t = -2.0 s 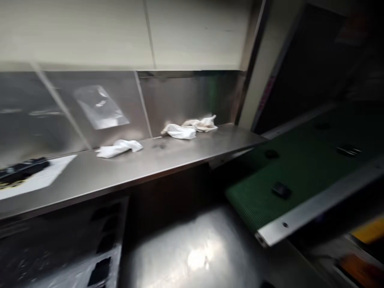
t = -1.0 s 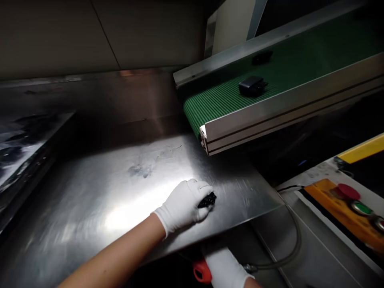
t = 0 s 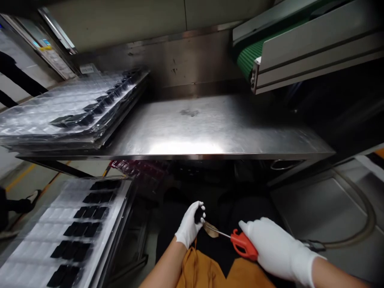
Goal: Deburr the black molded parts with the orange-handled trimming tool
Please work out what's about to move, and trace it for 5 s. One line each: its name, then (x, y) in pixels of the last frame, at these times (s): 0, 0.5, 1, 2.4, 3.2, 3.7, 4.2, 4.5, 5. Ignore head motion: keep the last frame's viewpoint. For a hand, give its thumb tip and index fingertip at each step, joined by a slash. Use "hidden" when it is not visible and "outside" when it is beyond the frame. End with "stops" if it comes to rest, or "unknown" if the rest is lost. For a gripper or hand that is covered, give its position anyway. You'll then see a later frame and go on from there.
orange-handled tool with metal tip: (242, 244) (238, 234) (237, 236) (247, 226) (244, 233) (244, 233) (246, 231) (245, 230) (241, 229)
black molded part: (198, 214) (198, 213) (198, 215) (203, 208) (205, 212) (203, 211) (204, 211) (201, 211) (200, 215)
left hand: (198, 202)/(200, 203) (199, 201)/(200, 206) (200, 203)/(196, 208) (212, 208)/(208, 210) (210, 225)/(207, 213) (209, 223)/(207, 211) (212, 222)/(208, 211) (208, 216)/(204, 209) (203, 208)/(201, 206)
right hand: (258, 243)/(244, 231) (252, 236)/(244, 234) (251, 238)/(242, 232) (262, 233)/(252, 227) (261, 237)/(248, 231) (260, 236)/(249, 230) (262, 235)/(251, 230) (262, 237)/(252, 232) (258, 237)/(248, 232)

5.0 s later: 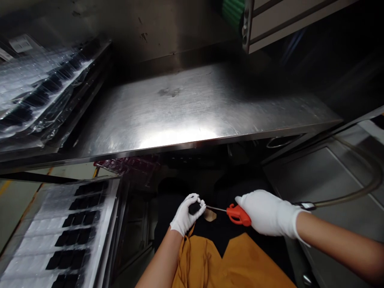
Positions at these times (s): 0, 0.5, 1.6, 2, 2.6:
black molded part: (194, 207) (196, 204) (191, 201) (197, 199) (196, 201)
left hand: (198, 198)/(196, 196) (196, 193)/(195, 195) (188, 189)/(188, 193) (206, 205)/(198, 194) (204, 200)/(200, 193)
right hand: (256, 222)/(245, 217) (251, 221)/(241, 215) (253, 220)/(241, 213) (253, 216)/(240, 209) (260, 221)/(248, 217)

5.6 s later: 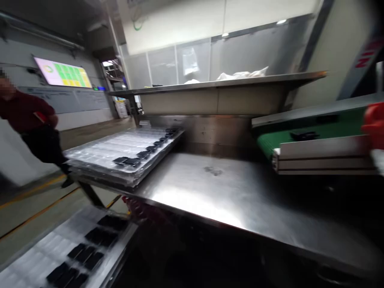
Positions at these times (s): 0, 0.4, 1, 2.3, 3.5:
black molded part: hidden (192, 284) (197, 273) outside outside

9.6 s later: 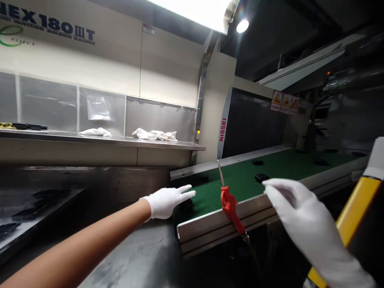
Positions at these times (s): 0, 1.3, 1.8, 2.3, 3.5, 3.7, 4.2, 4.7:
black molded part: (186, 206) hidden (271, 166) hidden hidden hidden hidden hidden
black molded part: (201, 179) hidden hidden hidden outside outside outside outside
left hand: (169, 206)/(195, 194) (215, 174)/(208, 177) unknown
right hand: (267, 197)/(265, 192) (213, 192)/(216, 189) (256, 174)/(259, 168) unknown

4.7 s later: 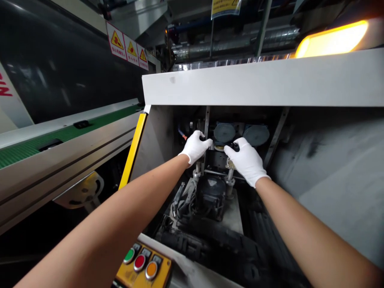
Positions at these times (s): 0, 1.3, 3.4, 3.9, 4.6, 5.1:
black molded part: (202, 138) (201, 141) (172, 161) hidden hidden hidden
right hand: (226, 147)/(231, 147) (227, 142)/(245, 134) (160, 175)/(179, 153) outside/(126, 282) unknown

